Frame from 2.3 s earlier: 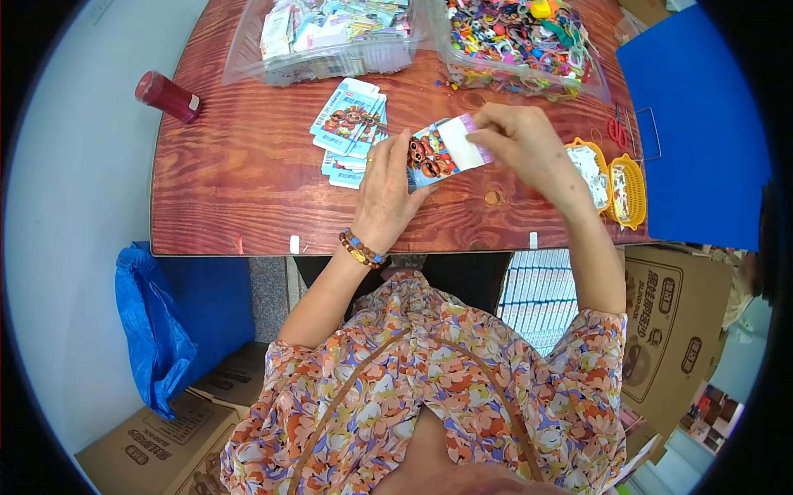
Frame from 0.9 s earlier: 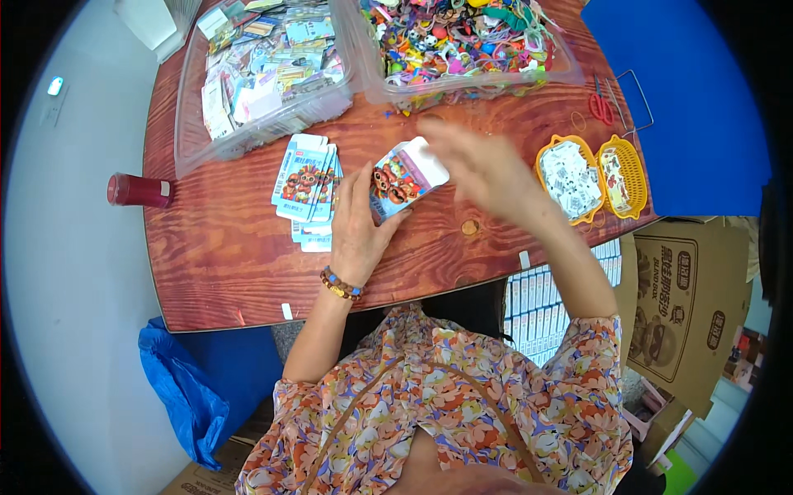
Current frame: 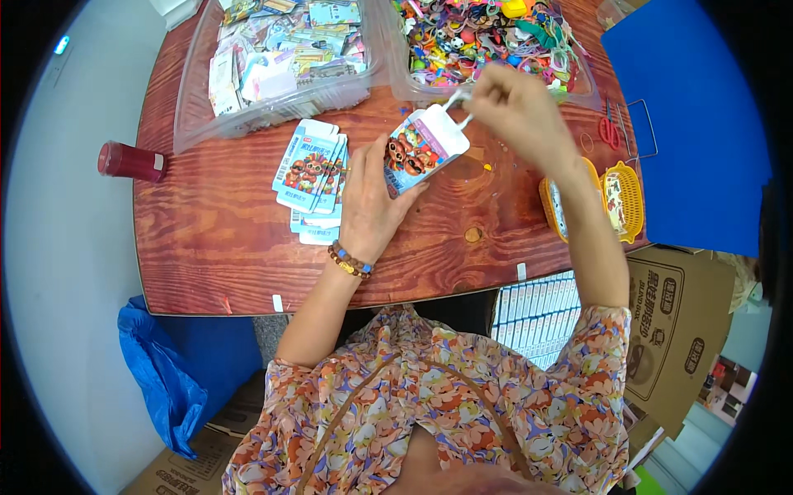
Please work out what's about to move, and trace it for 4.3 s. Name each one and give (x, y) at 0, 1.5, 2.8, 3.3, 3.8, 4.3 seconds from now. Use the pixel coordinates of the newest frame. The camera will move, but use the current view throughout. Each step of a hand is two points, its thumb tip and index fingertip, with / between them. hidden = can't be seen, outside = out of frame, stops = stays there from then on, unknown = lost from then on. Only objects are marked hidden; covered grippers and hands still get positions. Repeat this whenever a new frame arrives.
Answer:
small blue cartoon-printed carton: (419, 151) (440, 166) (501, 223) (506, 230) stops
left hand: (417, 187)/(385, 136) (433, 202)/(408, 148) (488, 250)/(486, 197) (493, 259)/(494, 205) stops
right hand: (469, 99)/(483, 102) (502, 119)/(499, 122) (594, 212)/(585, 200) (574, 215)/(576, 211) (570, 213)/(572, 210) (586, 198)/(582, 196)

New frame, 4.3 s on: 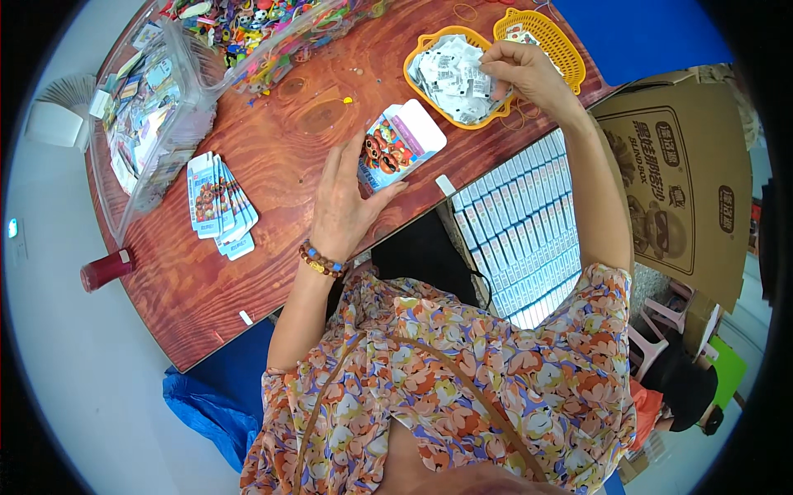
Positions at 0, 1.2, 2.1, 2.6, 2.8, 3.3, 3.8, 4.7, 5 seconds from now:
small blue cartoon-printed carton: (395, 147) (390, 152) (393, 148) (406, 127) (403, 125) (399, 127) (370, 129) (372, 145) (359, 153)
small white sachet: hidden (468, 59) (463, 47) (435, 89) (420, 95) (414, 93) hidden hidden hidden
left hand: (399, 185)/(361, 132) (395, 189)/(356, 137) (397, 187)/(357, 134) (407, 168)/(365, 115) (410, 166)/(364, 113) (412, 167)/(364, 116) (390, 165)/(338, 118) (387, 176)/(341, 132) (377, 185)/(329, 142)
right hand: (480, 68)/(477, 67) (463, 46)/(460, 51) (464, 51)/(464, 54) (443, 76)/(445, 69) (431, 95)/(433, 85) (422, 107)/(416, 103) (480, 69)/(471, 57) (550, 57)/(551, 61) (554, 47)/(556, 46)

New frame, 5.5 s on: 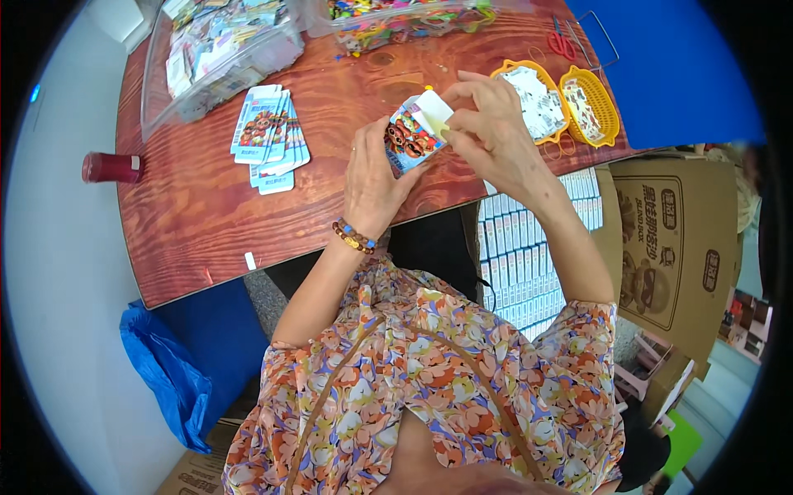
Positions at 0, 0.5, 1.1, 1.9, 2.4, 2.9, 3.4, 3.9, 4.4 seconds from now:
small blue cartoon-printed carton: (414, 132) (404, 137) (384, 133) (388, 159) (387, 180) (390, 194) (388, 198) (392, 210) (397, 216)
left hand: (419, 166)/(390, 118) (413, 168)/(374, 121) (410, 165)/(360, 121) (373, 167)/(356, 126) (377, 184)/(369, 158) (378, 194)/(371, 164) (375, 194)/(361, 155) (383, 199)/(382, 168) (388, 203)/(387, 174)
right hand: (453, 132)/(457, 127) (425, 128)/(430, 123) (414, 133)/(405, 117) (412, 146)/(400, 123) (408, 165)/(401, 150) (405, 163)/(392, 155) (403, 173)/(391, 157) (413, 192)/(395, 171) (425, 197)/(412, 176)

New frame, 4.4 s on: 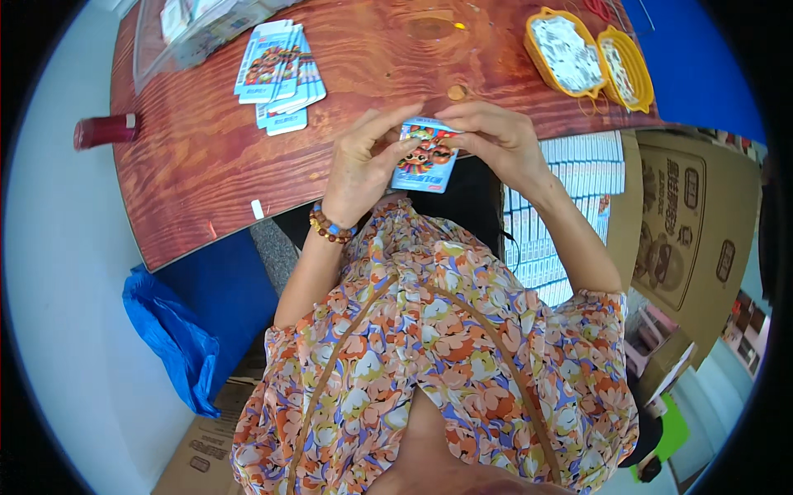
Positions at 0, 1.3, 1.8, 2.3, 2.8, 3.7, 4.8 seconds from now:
small blue cartoon-printed carton: (426, 157) (442, 179) (446, 171) (449, 170) (442, 147) (444, 134) (472, 172)
left hand: (416, 143)/(415, 112) (437, 143)/(452, 124) (432, 139)/(439, 116) (432, 140)/(439, 110) (438, 130)/(442, 85) (457, 169)/(423, 88) (456, 160)/(456, 132)
right hand: (458, 139)/(444, 115) (498, 163)/(481, 150) (487, 169)/(477, 145) (484, 166)/(477, 143) (471, 150)/(464, 136) (465, 137)/(450, 114) (493, 171)/(486, 161)

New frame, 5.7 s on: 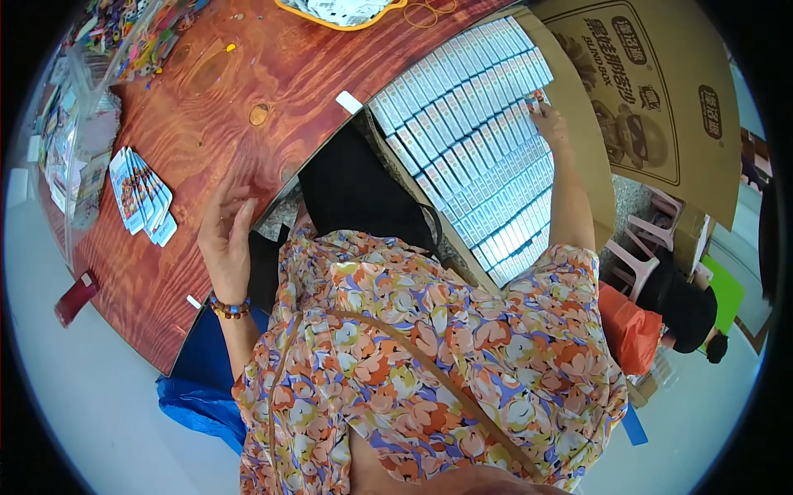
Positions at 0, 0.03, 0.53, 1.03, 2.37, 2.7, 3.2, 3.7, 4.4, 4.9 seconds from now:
small blue cartoon-printed carton: (126, 191) (126, 191) (126, 191) (126, 191) (232, 163) (225, 165) (238, 170) (245, 189) (260, 204) (264, 210)
left hand: (248, 205)/(232, 176) (248, 205)/(232, 175) (240, 202)/(226, 174) (234, 206)/(220, 178) (242, 217)/(151, 207) (228, 212)/(167, 202) (213, 213)/(183, 205) (210, 236)/(167, 217) (225, 243)/(189, 214) (222, 245)/(182, 216)
right hand: (529, 114)/(534, 107) (529, 114)/(534, 106) (532, 101)/(542, 93) (529, 99)/(532, 97) (198, 160)/(181, 138) (198, 163)/(186, 132) (214, 175)/(189, 167) (216, 192)/(189, 179) (223, 196)/(205, 190) (195, 206)/(183, 199)

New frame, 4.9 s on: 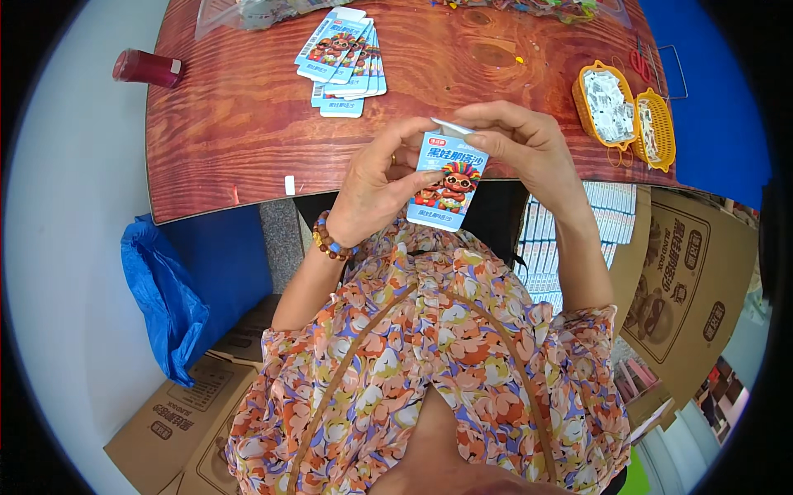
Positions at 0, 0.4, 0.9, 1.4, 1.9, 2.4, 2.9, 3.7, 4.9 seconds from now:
small blue cartoon-printed carton: (447, 179) (449, 178) (449, 183) (459, 169) (461, 192) (464, 187) (462, 183) (456, 189) (356, 114)
left hand: (436, 175)/(432, 124) (441, 175)/(427, 118) (441, 179)/(429, 117) (451, 173)/(441, 109) (455, 184)/(461, 121) (457, 178)/(462, 126) (452, 173)/(455, 121) (451, 175)/(453, 144) (392, 142)/(342, 91)
right hand: (474, 135)/(459, 118) (475, 143)/(459, 127) (481, 143)/(463, 128) (485, 140)/(463, 124) (497, 156)/(477, 138) (493, 162)/(477, 136) (498, 162)/(488, 135) (486, 161)/(476, 141) outside

